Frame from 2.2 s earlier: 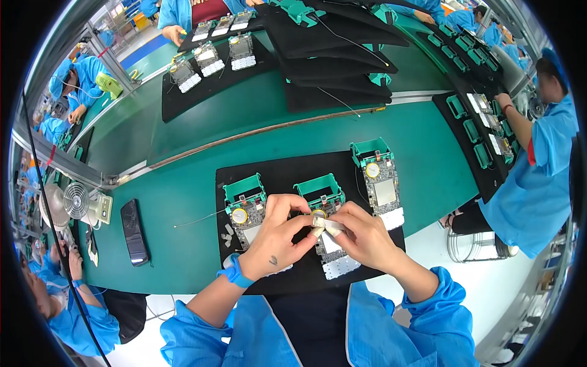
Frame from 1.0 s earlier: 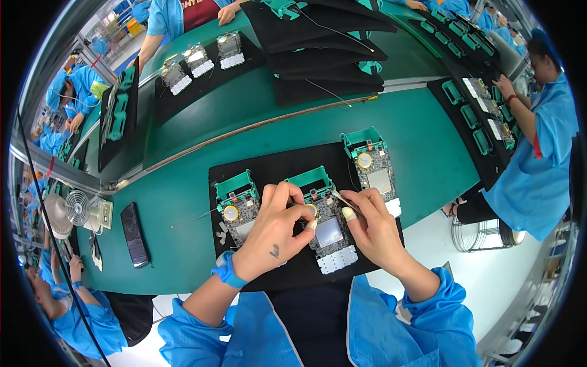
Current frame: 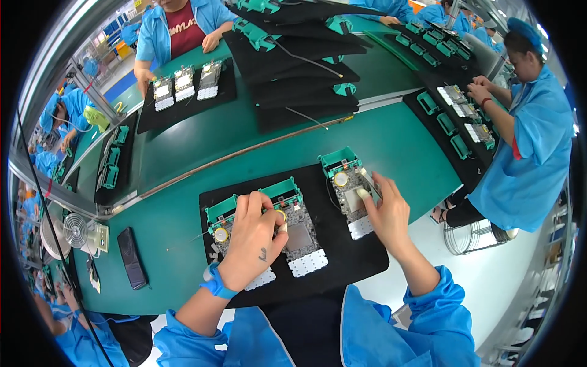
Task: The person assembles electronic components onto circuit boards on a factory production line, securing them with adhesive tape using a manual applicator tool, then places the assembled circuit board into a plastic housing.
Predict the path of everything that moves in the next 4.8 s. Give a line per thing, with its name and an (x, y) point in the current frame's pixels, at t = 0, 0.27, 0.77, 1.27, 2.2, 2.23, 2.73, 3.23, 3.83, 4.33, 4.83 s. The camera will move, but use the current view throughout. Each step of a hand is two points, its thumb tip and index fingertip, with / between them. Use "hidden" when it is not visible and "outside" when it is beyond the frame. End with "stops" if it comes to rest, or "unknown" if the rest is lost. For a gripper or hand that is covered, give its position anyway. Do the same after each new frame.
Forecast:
metal tweezers with taped end: (370, 182) (368, 182) (366, 189) (374, 193) (352, 211) (352, 212) (373, 196) (373, 205) (361, 218) (370, 192) (246, 129)
black foam mat: (293, 235) (293, 235) (293, 235) (293, 235) (293, 235) (293, 235) (293, 235) (293, 235) (293, 235) (280, 237) (193, 167)
circuit board with green housing: (350, 193) (354, 204) (359, 210) (350, 218) (344, 214) stops
left hand: (279, 234)/(278, 225) (320, 218)/(327, 201) (338, 217)/(345, 202) (324, 224)/(328, 219) (338, 218)/(340, 207) (338, 218)/(340, 207) (339, 217)/(337, 209) (338, 216)/(336, 208) (337, 220)/(335, 210) (199, 258)/(205, 259) (144, 203)/(145, 193)
right hand: (365, 195)/(372, 177) (364, 193)/(358, 197) (367, 203)/(361, 207) (363, 205)/(358, 204) (356, 218)/(355, 206) (356, 218)/(354, 205) (375, 208)/(372, 190) (382, 225)/(373, 201) (370, 233)/(357, 212) (357, 208)/(355, 204) (253, 137)/(254, 131)

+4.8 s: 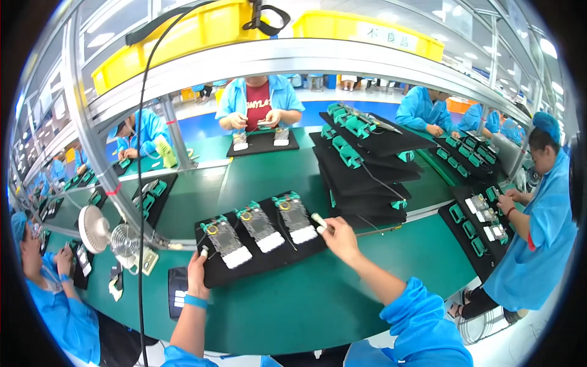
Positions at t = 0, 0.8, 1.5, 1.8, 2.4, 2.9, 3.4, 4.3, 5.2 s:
metal tweezers with taped end: (321, 222) (399, 146) (407, 245) (399, 291) (336, 292) (318, 297) (311, 300) (302, 317) (304, 316)
black foam mat: (260, 239) (258, 183) stops
black foam mat: (378, 134) (381, 140) (317, 251) (319, 320) (329, 312) stops
circuit board with green housing: hidden hidden (292, 229) (292, 229) (316, 304) (307, 320) (295, 321) (298, 317) (298, 317)
left hand: (205, 252)/(207, 243) (291, 184)/(295, 189) (227, 251)/(239, 240) (242, 279)/(251, 278) (299, 306)/(302, 299) (290, 316)/(289, 308) (279, 322)/(278, 318) (282, 316)/(283, 308) (139, 255)/(132, 252)
right hand: (325, 230)/(326, 225) (388, 151)/(386, 163) (413, 224)/(399, 228) (397, 301)/(395, 293) (334, 299)/(333, 293) (319, 305)/(314, 312) (309, 309)/(306, 315) (307, 319)/(301, 311) (308, 319)/(304, 313)

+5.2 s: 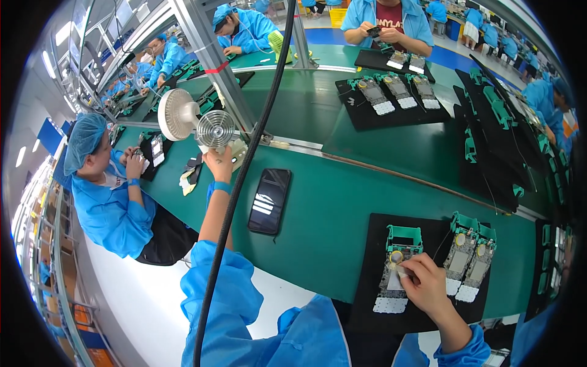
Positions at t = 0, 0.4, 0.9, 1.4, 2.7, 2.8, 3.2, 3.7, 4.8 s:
metal tweezers with taped end: (402, 270) (403, 269) (405, 270) (404, 265) (412, 268) (395, 269) (418, 262) (418, 256) (409, 268)
left hand: (228, 147)/(221, 144) (227, 146)/(219, 144) (244, 174)/(237, 164) (386, 271)/(394, 263) (384, 271)/(390, 263) (384, 271)/(390, 263) (384, 271)/(391, 263) (387, 272)/(393, 265) (391, 271)/(397, 264)
right hand: (403, 275)/(404, 267) (402, 275)/(404, 266) (404, 275)/(406, 267) (401, 273)/(400, 262) (411, 273)/(412, 259) (403, 276)/(404, 263) (411, 272)/(418, 255) (419, 277)/(422, 256) (412, 279)/(421, 260)

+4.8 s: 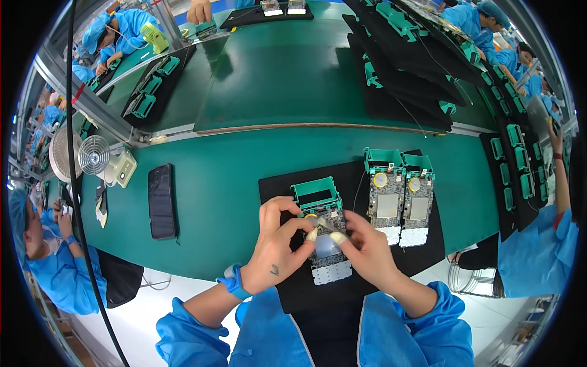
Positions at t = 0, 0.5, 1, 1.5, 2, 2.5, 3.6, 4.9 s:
metal tweezers with taped end: (330, 228) (332, 228) (337, 221) (330, 230) (322, 242) (319, 235) (328, 217) (385, 216)
circuit board with green housing: (324, 231) (310, 237) (304, 237) stops
left hand: (307, 239)/(309, 231) (297, 249)/(294, 240) (293, 245)/(291, 237) (294, 243)/(292, 236) (297, 244)/(292, 237) (295, 241)/(291, 235) (289, 241)/(287, 233) (300, 251)/(292, 224)
right hand: (338, 239)/(343, 214) (317, 240)/(315, 223) (344, 237)/(342, 212) (344, 250)/(327, 231) (337, 256)/(312, 240) (339, 253)/(314, 237) (331, 234)/(325, 216) (382, 229)/(384, 205)

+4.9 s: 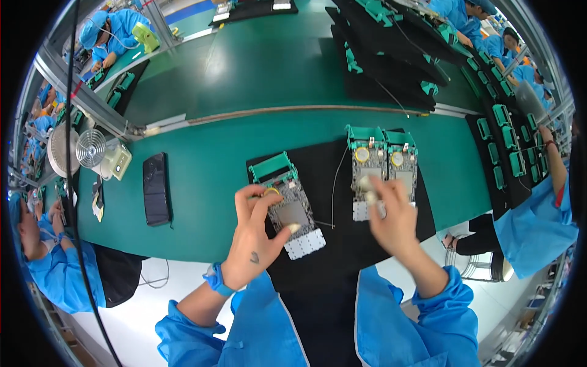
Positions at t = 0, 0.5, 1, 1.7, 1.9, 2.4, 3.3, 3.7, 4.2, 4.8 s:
metal tweezers with taped end: (371, 189) (391, 156) (358, 177) (339, 194) (334, 201) (310, 222) (335, 205) (327, 212) (320, 224) (420, 150)
circuit board with green housing: (288, 206) (301, 192) (364, 170) stops
circuit board with green housing: (368, 171) (366, 169) (346, 199) (310, 214) (307, 216) (307, 215) (307, 215) (307, 215) (307, 215) (302, 212)
circuit board with green housing: (402, 167) (402, 167) (402, 167) (402, 167) (402, 167) (402, 167) (402, 167) (402, 167) (402, 167) (416, 167)
left hand: (288, 226)/(278, 198) (283, 198)/(275, 179) (302, 203)/(308, 189) (287, 222)/(287, 214) (293, 220)/(296, 213) (290, 224)/(296, 213) (293, 226)/(291, 217) (292, 226)/(293, 216) (294, 226)/(295, 216) (285, 221)/(269, 186)
right hand: (368, 203)/(368, 178) (383, 168)/(381, 163) (361, 189)/(352, 193) (328, 209)/(324, 207) (329, 213)/(329, 195) (317, 226)/(314, 213) (348, 224)/(332, 200) (346, 230)/(325, 210) (338, 237)/(311, 218) (417, 155)/(410, 155)

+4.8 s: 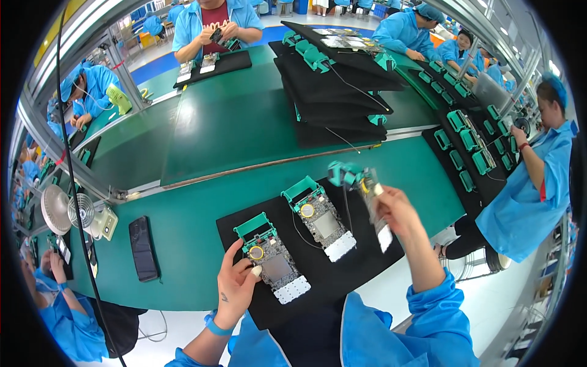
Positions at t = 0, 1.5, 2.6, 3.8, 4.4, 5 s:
metal tweezers with taped end: (375, 183) (294, 234) (277, 269) (293, 258) (286, 270) (393, 212)
circuit board with green housing: (271, 260) (306, 228) stops
circuit board with green housing: (370, 202) (289, 263) (266, 269) stops
left hand: (258, 269)/(239, 241) (264, 265)/(269, 261) (260, 272)/(264, 264) (264, 273)/(262, 267) (262, 276)/(260, 269) (232, 285)/(224, 271)
right hand: (372, 188)/(366, 190) (294, 240)/(286, 249) (287, 268)/(277, 261) (311, 273)/(292, 256) (308, 281)/(284, 268) (387, 218)/(396, 209)

